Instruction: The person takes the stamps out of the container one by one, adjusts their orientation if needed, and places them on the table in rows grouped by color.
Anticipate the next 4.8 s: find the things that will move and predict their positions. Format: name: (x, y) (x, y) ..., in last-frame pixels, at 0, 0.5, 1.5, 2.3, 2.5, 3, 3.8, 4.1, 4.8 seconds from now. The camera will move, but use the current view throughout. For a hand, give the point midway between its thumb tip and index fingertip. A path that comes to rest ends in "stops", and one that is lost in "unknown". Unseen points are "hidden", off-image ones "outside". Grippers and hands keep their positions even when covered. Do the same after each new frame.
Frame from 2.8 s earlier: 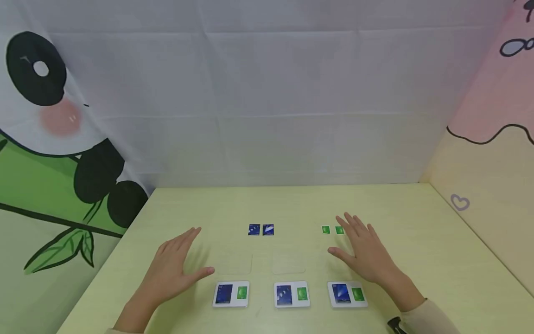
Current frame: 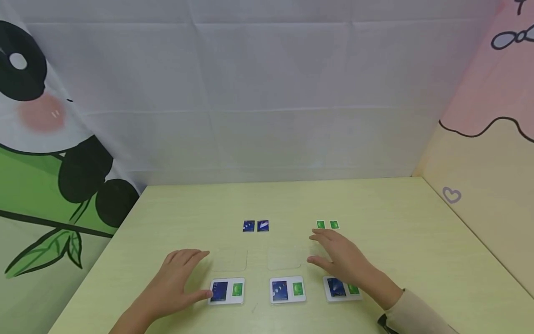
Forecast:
left hand: (206, 272) (207, 276) (210, 285) (209, 289) stops
right hand: (302, 247) (292, 251) (283, 259) (276, 259) (273, 258) (267, 260) (259, 265) (256, 266) (251, 269)

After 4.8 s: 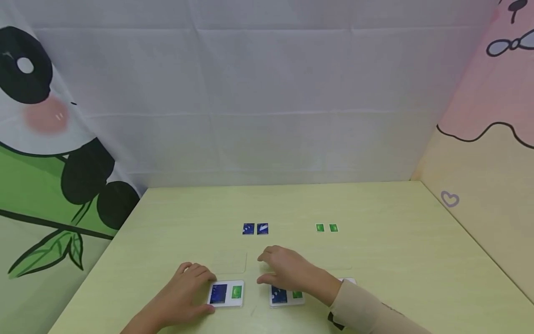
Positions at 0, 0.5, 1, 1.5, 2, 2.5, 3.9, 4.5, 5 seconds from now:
right hand: (251, 270) (245, 272) (237, 274) (232, 276) (228, 278) (221, 281) (215, 290) stops

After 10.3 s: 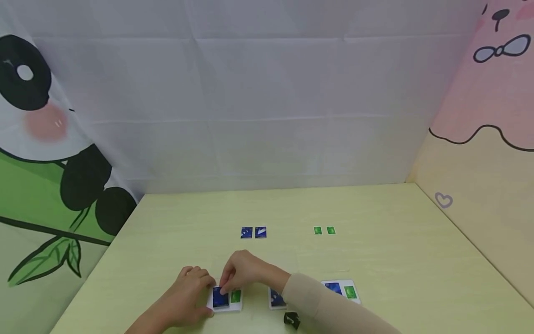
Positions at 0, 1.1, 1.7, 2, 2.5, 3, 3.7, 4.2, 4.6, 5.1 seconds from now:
dark blue stamp: (220, 297) (231, 283) (235, 278) (236, 276) (238, 271) (234, 263) (234, 253) (235, 247) (236, 241) (237, 238)
right hand: (216, 288) (226, 275) (230, 270) (232, 268) (232, 263) (230, 256) (230, 246) (231, 241) (232, 236) (233, 233)

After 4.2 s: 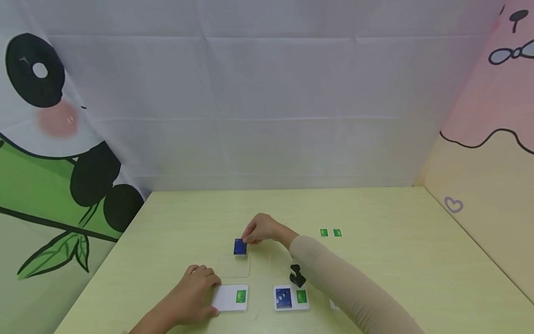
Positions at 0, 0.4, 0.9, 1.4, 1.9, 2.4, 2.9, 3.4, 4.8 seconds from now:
dark blue stamp: (240, 247) (241, 241) (242, 238) (238, 237) stops
right hand: (237, 240) (238, 235) (238, 233) (234, 231) (234, 230) (234, 229) (234, 228) (236, 226) (239, 236)

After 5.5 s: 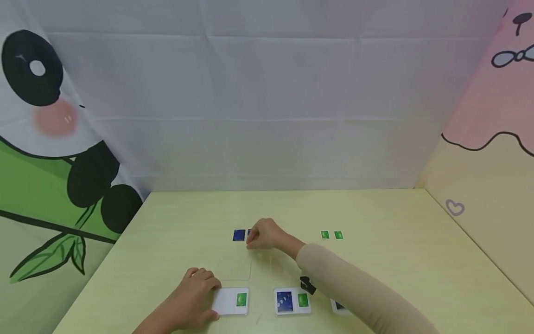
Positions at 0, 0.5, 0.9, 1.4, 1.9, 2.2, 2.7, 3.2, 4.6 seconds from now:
right hand: (241, 246) (243, 252) (246, 254) (251, 258) (253, 263) (252, 266) (251, 271) (247, 278) (240, 290)

